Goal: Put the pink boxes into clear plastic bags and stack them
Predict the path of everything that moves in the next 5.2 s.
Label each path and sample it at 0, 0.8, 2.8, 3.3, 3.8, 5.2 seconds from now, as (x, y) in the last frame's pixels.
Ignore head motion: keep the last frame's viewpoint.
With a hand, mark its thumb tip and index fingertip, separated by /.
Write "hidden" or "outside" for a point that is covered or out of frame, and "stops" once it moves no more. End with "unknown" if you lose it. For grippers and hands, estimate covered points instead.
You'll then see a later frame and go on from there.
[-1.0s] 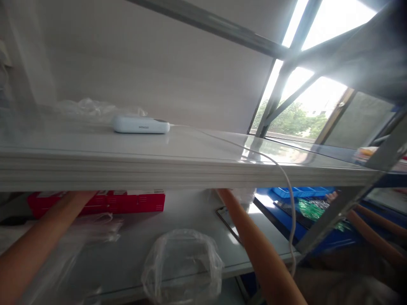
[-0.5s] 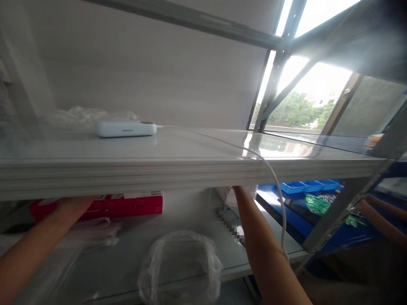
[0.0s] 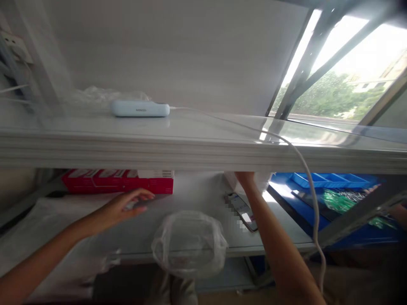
clear plastic bag: (189, 243) (173, 239) (183, 212) (183, 212) (178, 223) (189, 247)
left hand: (142, 207)/(149, 198) (129, 266)/(133, 233) (150, 195)/(153, 200) (170, 237)/(171, 242) (166, 236)/(166, 241) (163, 303)/(176, 295)
right hand: (228, 161)/(228, 159) (178, 238)/(174, 244) (226, 212)/(219, 203) (194, 225)/(187, 220) (195, 237)/(188, 231) (186, 225)/(187, 223)

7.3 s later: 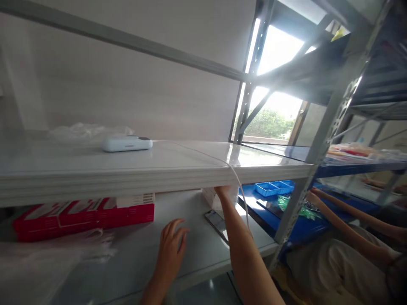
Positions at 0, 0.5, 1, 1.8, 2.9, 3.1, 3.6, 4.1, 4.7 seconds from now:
stack of white and blue boxes: hidden hidden hidden (172, 252) (172, 243) (172, 241) (172, 240) (172, 241) (175, 249)
clear plastic wrapper from the box bundle: hidden hidden hidden outside (173, 289) (176, 285) (176, 274) (169, 279) outside
left hand: (183, 233)/(189, 232) (171, 215)/(174, 215) (172, 209)/(174, 203) (141, 243)/(140, 229) (143, 251)/(147, 241) (143, 241)/(148, 235) (149, 234)/(152, 239) (146, 246)/(145, 234) (169, 261)/(171, 237)

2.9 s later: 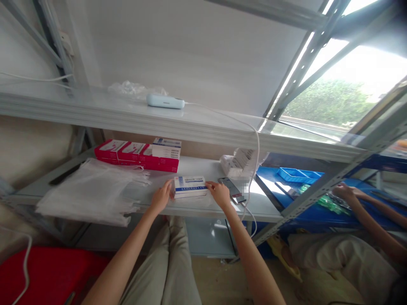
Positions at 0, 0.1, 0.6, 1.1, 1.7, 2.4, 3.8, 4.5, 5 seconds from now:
stack of white and blue boxes: (190, 187) (191, 187) (190, 186) (190, 187) (193, 189) (190, 188) (163, 184) (166, 189) (166, 190)
left hand: (170, 186)/(173, 182) (170, 180)/(173, 179) (174, 178)/(176, 182) (172, 184)/(171, 178) (187, 195)/(190, 181) (183, 195)/(189, 182) (165, 191)/(153, 162) (173, 189)/(157, 167) (172, 193)/(155, 166)
right hand: (206, 185)/(207, 184) (207, 181)/(207, 184) (207, 183)/(206, 185) (207, 190)/(204, 184) (219, 209)/(209, 203) (199, 198)/(192, 175) (163, 206)/(163, 182) (157, 179)/(156, 167) (166, 175)/(172, 153)

